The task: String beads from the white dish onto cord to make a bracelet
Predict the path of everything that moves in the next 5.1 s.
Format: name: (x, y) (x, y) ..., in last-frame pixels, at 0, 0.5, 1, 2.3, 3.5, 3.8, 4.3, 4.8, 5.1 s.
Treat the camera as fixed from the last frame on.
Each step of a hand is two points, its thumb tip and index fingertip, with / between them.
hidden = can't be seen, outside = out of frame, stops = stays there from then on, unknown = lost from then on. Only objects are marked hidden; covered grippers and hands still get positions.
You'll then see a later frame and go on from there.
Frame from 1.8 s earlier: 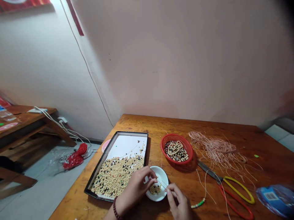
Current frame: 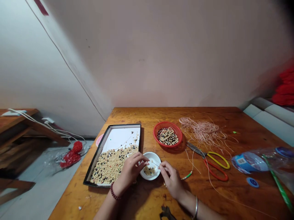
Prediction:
left hand: (148, 162)/(149, 163) (150, 165)/(149, 165) (151, 167)/(148, 166) (152, 168)/(150, 168) (150, 166)/(148, 167) stops

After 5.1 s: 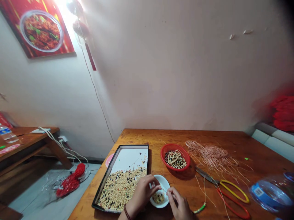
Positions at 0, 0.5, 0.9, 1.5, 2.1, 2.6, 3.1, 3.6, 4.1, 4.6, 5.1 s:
cord strung with green and cream beads: (198, 211) (197, 204) (200, 214) (203, 213) (205, 216) (208, 216) (205, 214) stops
left hand: (162, 186)/(159, 188) (161, 186)/(159, 188) (161, 186)/(160, 187) (163, 188)/(161, 189) (167, 190)/(163, 188) (170, 192)/(164, 188) (170, 195)/(164, 190) stops
right hand: (168, 193)/(167, 198) (169, 193)/(167, 197) (169, 191)/(168, 196) (170, 190)/(169, 193) (172, 189)/(171, 193) (177, 189)/(177, 194) (177, 191)/(178, 196) (177, 191)/(177, 196) (175, 192)/(175, 196) stops

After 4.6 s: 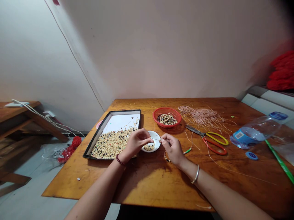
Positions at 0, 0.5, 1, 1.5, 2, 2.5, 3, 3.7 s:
left hand: (155, 141)/(149, 140) (155, 142)/(150, 141) (155, 142)/(152, 141) (152, 138)/(148, 133) (152, 137)/(148, 133) (152, 137)/(149, 133) (152, 137)/(149, 134) (154, 138)/(152, 135)

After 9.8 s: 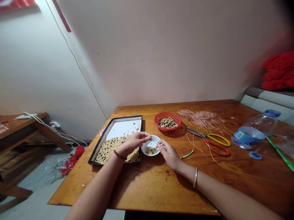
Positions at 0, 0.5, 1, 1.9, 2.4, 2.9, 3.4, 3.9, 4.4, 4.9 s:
left hand: (151, 138)/(152, 140) (151, 138)/(152, 139) (154, 141)/(154, 143) (139, 129)/(139, 128) (133, 140)/(132, 141) (143, 132)/(143, 133) (155, 138)/(153, 139) stops

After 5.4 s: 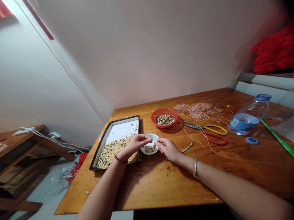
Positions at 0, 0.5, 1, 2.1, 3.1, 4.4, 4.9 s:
left hand: (152, 140)/(152, 143) (152, 140)/(151, 143) (139, 133)/(139, 136) (136, 144)/(134, 145) (150, 139)/(151, 139) stops

